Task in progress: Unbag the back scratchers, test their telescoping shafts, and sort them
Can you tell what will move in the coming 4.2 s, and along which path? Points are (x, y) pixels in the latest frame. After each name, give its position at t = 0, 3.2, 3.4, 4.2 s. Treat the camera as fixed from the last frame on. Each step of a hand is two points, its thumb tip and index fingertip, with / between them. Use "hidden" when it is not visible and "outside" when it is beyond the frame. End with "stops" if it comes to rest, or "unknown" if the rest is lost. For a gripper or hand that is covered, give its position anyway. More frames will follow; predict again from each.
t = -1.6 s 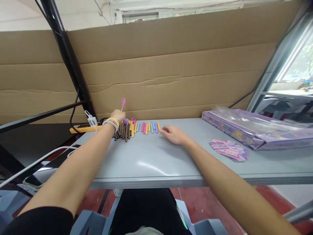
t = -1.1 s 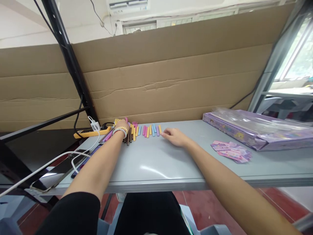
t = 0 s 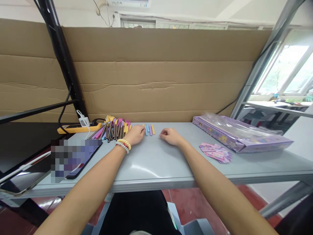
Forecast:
right hand: (161, 136)/(161, 137) (212, 149)/(212, 143) (214, 139)/(213, 141) (173, 121)/(172, 121)

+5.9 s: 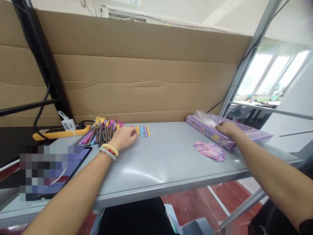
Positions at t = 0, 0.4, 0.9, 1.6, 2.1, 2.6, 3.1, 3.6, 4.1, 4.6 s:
clear plastic sleeve bag: hidden hidden hidden hidden hidden (228, 109) (172, 124) (171, 127) (179, 130) (179, 130)
left hand: (136, 133)/(134, 137) (135, 133)/(133, 137) (135, 133)/(134, 137) (137, 134)/(134, 138) (136, 134)/(134, 138) (134, 133)/(133, 137) (135, 134)/(134, 137) (132, 134)/(131, 135) (115, 133)/(110, 133) (111, 133)/(109, 132)
right hand: (216, 126)/(218, 128) (216, 126)/(227, 122) unknown

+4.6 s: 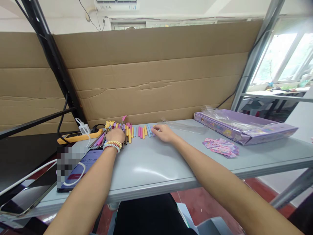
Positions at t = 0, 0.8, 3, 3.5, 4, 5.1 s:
pink-claw telescoping back scratcher: (121, 125) (152, 121) (156, 117) (154, 118) (157, 120) (155, 121)
left hand: (121, 134)/(119, 134) (139, 126)/(141, 124) (108, 117)/(96, 113) (94, 120)/(85, 119) (95, 119)/(91, 117) (92, 121)/(92, 120)
right hand: (151, 129)/(153, 135) (160, 116)/(162, 116) unknown

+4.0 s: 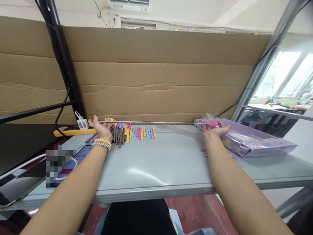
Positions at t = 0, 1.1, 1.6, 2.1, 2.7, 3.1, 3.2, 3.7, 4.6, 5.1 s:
pink-claw telescoping back scratcher: (157, 123) (155, 124) (156, 119) (187, 119) (169, 117) (168, 117) (167, 116) (169, 117) (182, 116) (178, 114)
pink handle grip: hidden hidden hidden hidden hidden hidden hidden (125, 123) (148, 134) (144, 137)
left hand: (95, 116)/(92, 113) (92, 117)/(92, 116) (135, 119)/(129, 113) (157, 136)/(162, 127) (105, 129)/(100, 130) (107, 130)/(104, 131) (104, 135)/(102, 135) (120, 128)/(120, 126) (144, 139)/(145, 139) (151, 134)/(149, 137)
right hand: (231, 126)/(219, 123) (229, 125)/(217, 122) (180, 116)/(184, 116) (172, 117)/(174, 117) (154, 123)/(158, 126) (153, 124)/(157, 127) (152, 125)/(157, 128) (159, 117)/(159, 126) (168, 114)/(170, 121) (157, 118)/(162, 125)

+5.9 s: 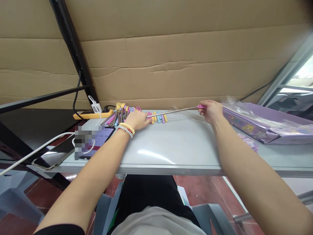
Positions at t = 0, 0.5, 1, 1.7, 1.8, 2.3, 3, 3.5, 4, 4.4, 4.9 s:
pink-claw telescoping back scratcher: (172, 112) (188, 112) (182, 112) (177, 114) (176, 114) (171, 114) (175, 109) (181, 111) (179, 112) (169, 109) (144, 94)
pink handle grip: (143, 118) (154, 121) (149, 120) (145, 120) (145, 120) (152, 119) (164, 118) (170, 121) (168, 121) (159, 115) (143, 104)
left hand: (152, 119)/(145, 118) (161, 121)/(156, 124) (156, 119)/(151, 122) (156, 119)/(146, 123) (157, 120)/(147, 124) (165, 117)/(157, 124) (167, 118)/(165, 123) (168, 132)/(164, 131) (168, 131)/(164, 129) (163, 114)/(160, 117) (145, 102)/(145, 105)
right hand: (200, 103)/(202, 102) (232, 93)/(219, 103) (225, 97)/(222, 99) (211, 103)/(210, 103) (210, 102)/(208, 102) (188, 98)/(185, 103) (191, 90)/(183, 102) (180, 96)/(186, 109) (179, 95)/(183, 109) (167, 104)/(169, 110) (192, 116)/(194, 114)

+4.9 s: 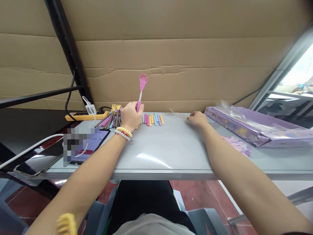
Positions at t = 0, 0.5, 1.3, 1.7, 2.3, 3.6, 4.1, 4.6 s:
pink-claw telescoping back scratcher: (140, 97) (143, 106) (143, 121) (144, 131) (146, 133) (154, 122) stops
pink handle grip: (138, 107) (141, 119) (140, 131) (135, 139) (136, 141) (148, 122) stops
left hand: (141, 105)/(140, 108) (146, 110)/(145, 112) (150, 124)/(144, 122) (148, 137)/(142, 132) (151, 140)/(143, 135) (155, 125)/(142, 125) (155, 125)/(142, 124) (147, 127)/(144, 125)

